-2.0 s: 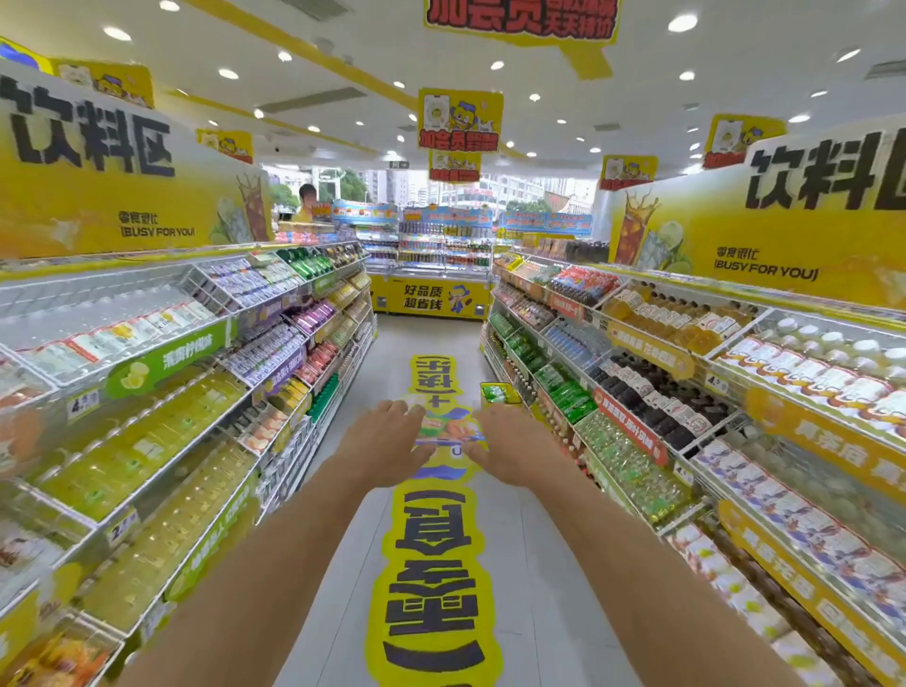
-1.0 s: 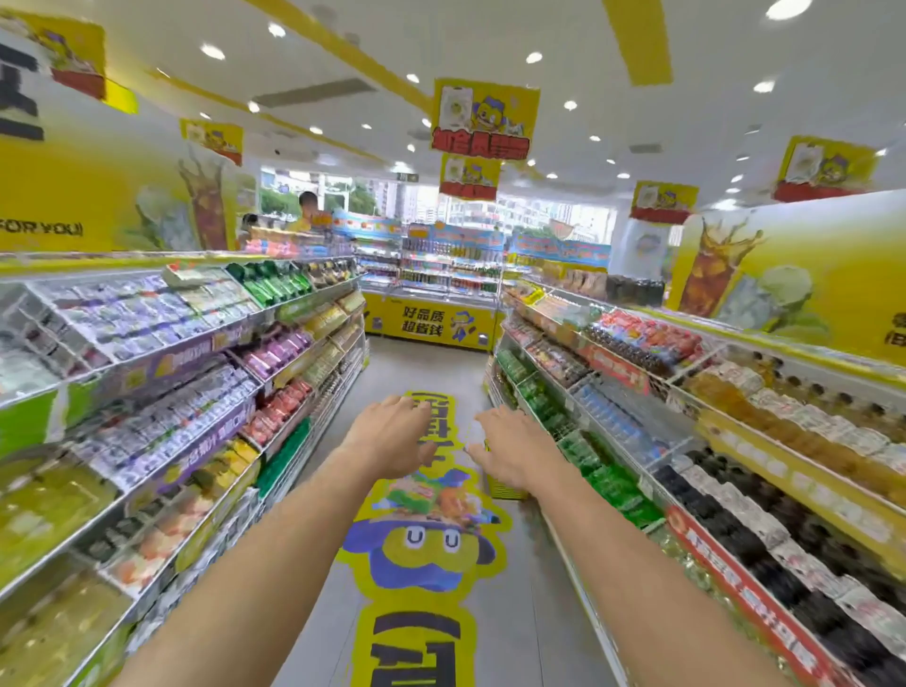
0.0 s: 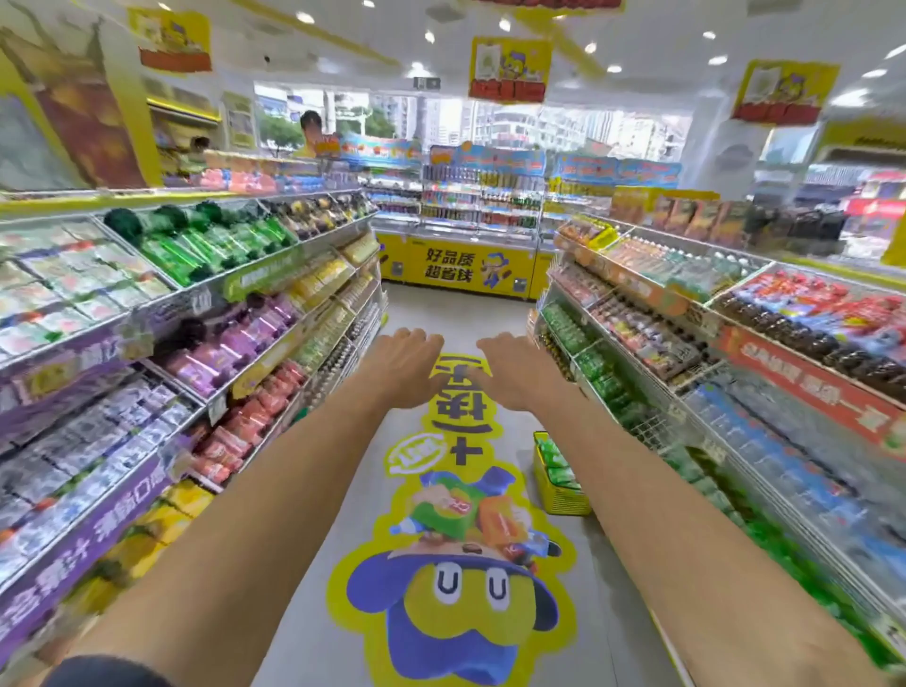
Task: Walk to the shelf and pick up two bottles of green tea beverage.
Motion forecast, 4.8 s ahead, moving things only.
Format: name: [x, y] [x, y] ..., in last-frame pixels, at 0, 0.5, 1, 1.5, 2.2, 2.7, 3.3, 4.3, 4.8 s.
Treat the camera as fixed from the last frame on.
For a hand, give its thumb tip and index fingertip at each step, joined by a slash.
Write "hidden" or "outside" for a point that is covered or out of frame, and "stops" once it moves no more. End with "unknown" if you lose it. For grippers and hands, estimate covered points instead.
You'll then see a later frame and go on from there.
left hand: [449, 374]/[432, 344] [437, 297]/[429, 285] [454, 283]/[449, 275] [483, 266]/[480, 259] [560, 287]/[567, 284] [595, 303]/[601, 303] [593, 327]/[601, 329] [569, 438]/[573, 440] [564, 453]/[570, 452]
right hand: [468, 367]/[483, 348] [452, 299]/[466, 289] [464, 279]/[473, 274] [493, 268]/[501, 267] [568, 292]/[579, 294] [601, 309]/[612, 312] [600, 334]/[610, 341] [569, 443]/[576, 451] [567, 454]/[575, 462]

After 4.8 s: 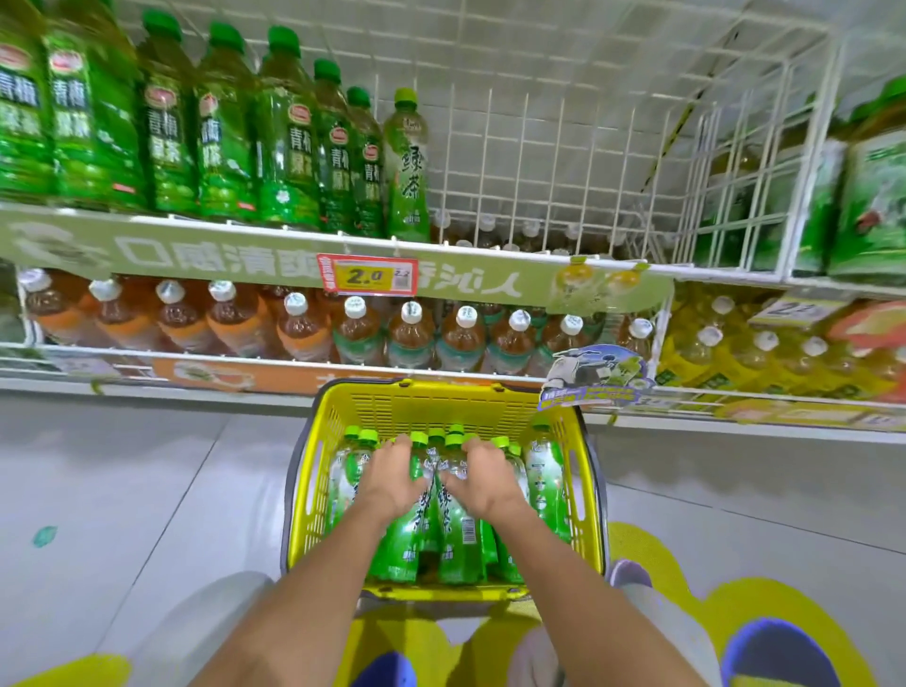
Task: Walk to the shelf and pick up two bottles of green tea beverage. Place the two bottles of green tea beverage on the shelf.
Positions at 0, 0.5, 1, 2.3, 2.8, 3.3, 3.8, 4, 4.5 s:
green tea bottle with lime cap: [405, 521] [406, 516] [403, 519] [479, 161] [465, 104] [437, 138] [449, 152] [453, 151] [457, 177]
green tea bottle with lime cap: [459, 518] [456, 515] [455, 517] [580, 155] [528, 112] [481, 154] [488, 165] [496, 166] [501, 174]
left hand: [428, 480]/[410, 449] [430, 480]/[405, 458] [443, 478]/[405, 446] [496, 89]/[436, 35] [481, 81]/[467, 43] [458, 109]/[440, 78] [470, 117]/[455, 85] [468, 125]/[457, 91] [470, 143]/[458, 113]
right hand: [441, 470]/[466, 450] [437, 485]/[467, 451] [432, 492]/[466, 455] [528, 138]/[568, 47] [500, 116]/[534, 45] [471, 156]/[488, 116] [487, 155]/[488, 133] [490, 157]/[489, 131] [491, 156]/[509, 132]

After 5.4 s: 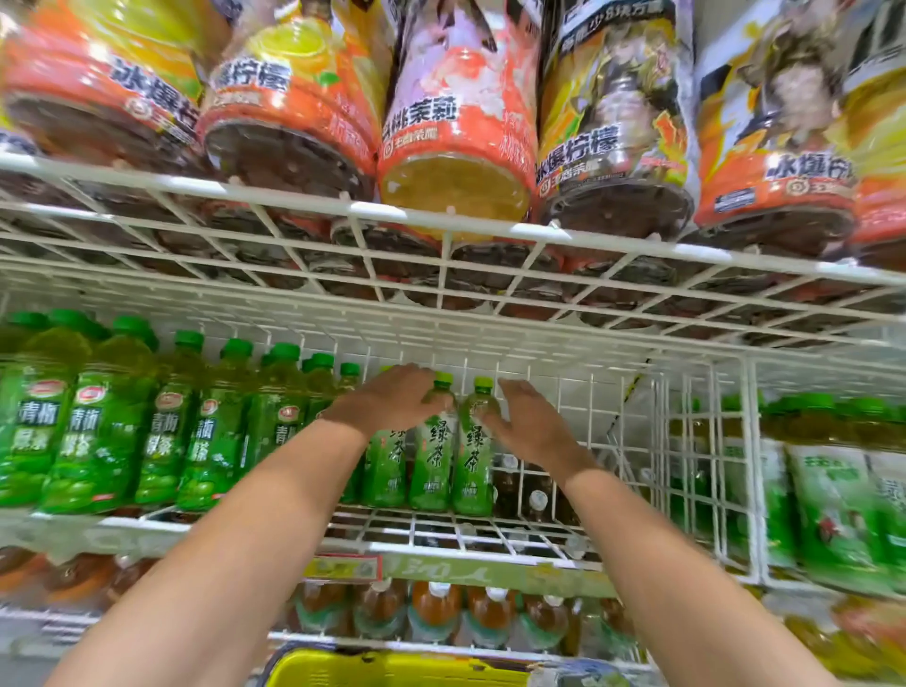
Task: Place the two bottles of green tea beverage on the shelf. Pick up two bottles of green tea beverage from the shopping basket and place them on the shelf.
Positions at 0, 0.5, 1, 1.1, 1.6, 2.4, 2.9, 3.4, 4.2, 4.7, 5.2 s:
green tea bottle with lime cap: outside outside outside outside outside outside outside outside outside [514, 490] [506, 444]
green tea bottle with lime cap: outside outside outside outside outside outside outside outside outside [589, 481] [550, 457]
left hand: [449, 396]/[420, 408] [434, 477]/[401, 444] [368, 591]/[330, 520] [326, 612]/[287, 541] outside outside outside outside outside/[382, 591] [536, 432]/[499, 382] [530, 412]/[518, 395]
right hand: [478, 409]/[502, 383] [476, 476]/[508, 480] [418, 574]/[439, 501] [374, 601]/[401, 526] outside outside outside outside outside/[474, 617] [563, 453]/[601, 371] [534, 445]/[554, 396]

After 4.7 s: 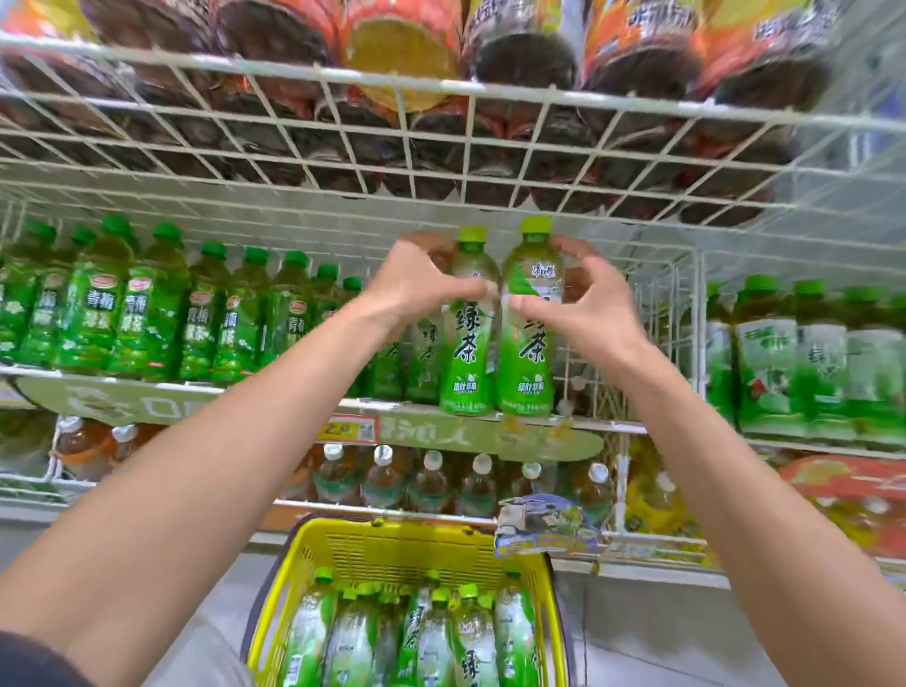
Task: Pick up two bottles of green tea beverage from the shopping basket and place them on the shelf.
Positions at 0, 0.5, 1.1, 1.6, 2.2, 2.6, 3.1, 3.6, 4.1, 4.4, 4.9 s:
green tea bottle with lime cap: [469, 326] [482, 325] [501, 337] [496, 350] stops
green tea bottle with lime cap: [531, 322] [524, 344] [535, 352] stops
left hand: [492, 290]/[465, 257] [504, 305]/[495, 293] [520, 322]/[503, 298] [512, 328]/[498, 303] [511, 330]/[491, 307] [512, 324]/[492, 302] [492, 321]/[470, 313] [505, 389]/[472, 350] [304, 433]/[269, 390] [297, 497]/[270, 469] [329, 611]/[306, 589]
right hand: [509, 299]/[546, 241] [509, 335]/[530, 297] [524, 338]/[544, 307] [523, 336]/[541, 308] [519, 336]/[536, 315] [519, 336]/[538, 318] [531, 328]/[545, 314] [545, 387]/[569, 349] [365, 417]/[391, 366] [323, 499]/[347, 462] [356, 620]/[385, 602]

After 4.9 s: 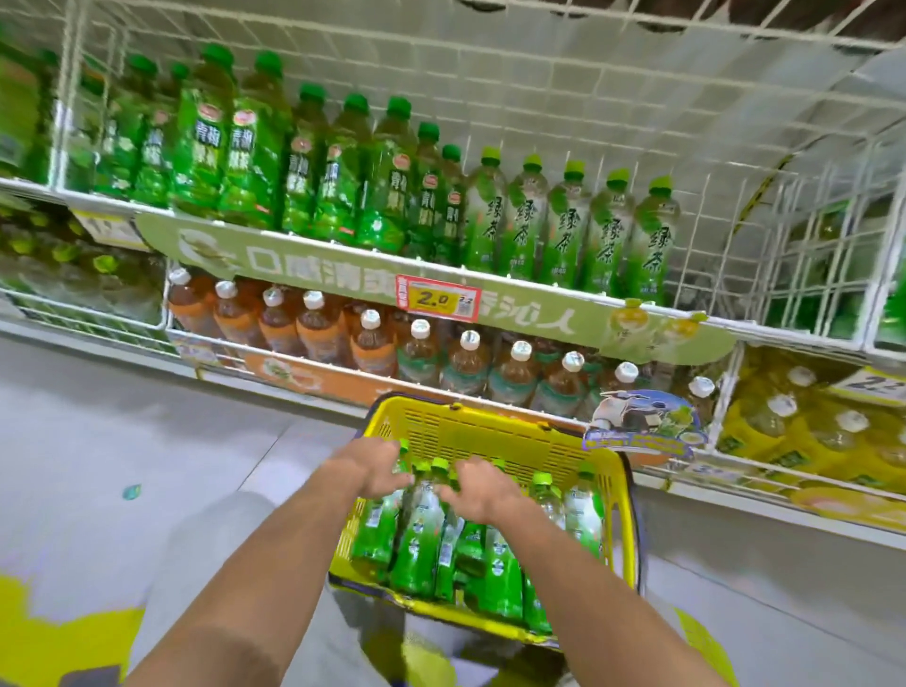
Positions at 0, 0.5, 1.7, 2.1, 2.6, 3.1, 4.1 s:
green tea bottle with lime cap: [379, 521] [379, 521] [388, 528] [390, 522] [437, 486] [501, 396] [658, 195]
green tea bottle with lime cap: [420, 534] [420, 534] [428, 538] [429, 533] [482, 488] [563, 392] [699, 222]
left hand: [412, 473]/[389, 453] [412, 461]/[392, 465] [420, 485]/[395, 464] [424, 492]/[409, 465] [458, 450]/[444, 419] [521, 351]/[499, 317] [690, 151]/[660, 123]
right hand: [436, 485]/[461, 477] [425, 489]/[448, 490] [430, 498]/[462, 482] [428, 496]/[456, 482] [471, 436]/[500, 422] [551, 331]/[586, 301] [706, 151]/[743, 124]

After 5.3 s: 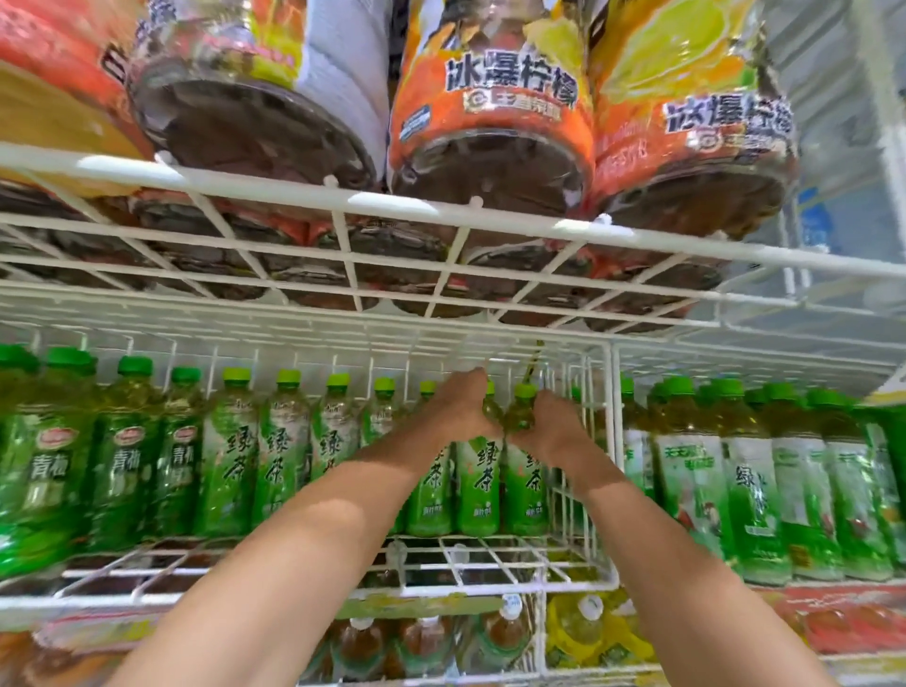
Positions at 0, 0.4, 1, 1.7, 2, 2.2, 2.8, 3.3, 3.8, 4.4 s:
green tea bottle with lime cap: [525, 466] [521, 463] [524, 465] [521, 485] [521, 485] [521, 485] [521, 485] [521, 485] [521, 485] hidden
left hand: [500, 438]/[484, 391] [494, 432]/[476, 383] [497, 437]/[482, 391] [493, 421]/[476, 394] [485, 448]/[462, 420] [468, 492]/[433, 457] outside outside outside outside
right hand: [503, 428]/[530, 414] [502, 436]/[518, 417] [507, 431]/[519, 398] [498, 416]/[504, 382] [497, 436]/[513, 418] [487, 470]/[505, 454] [30, 625]/[128, 508] outside outside outside

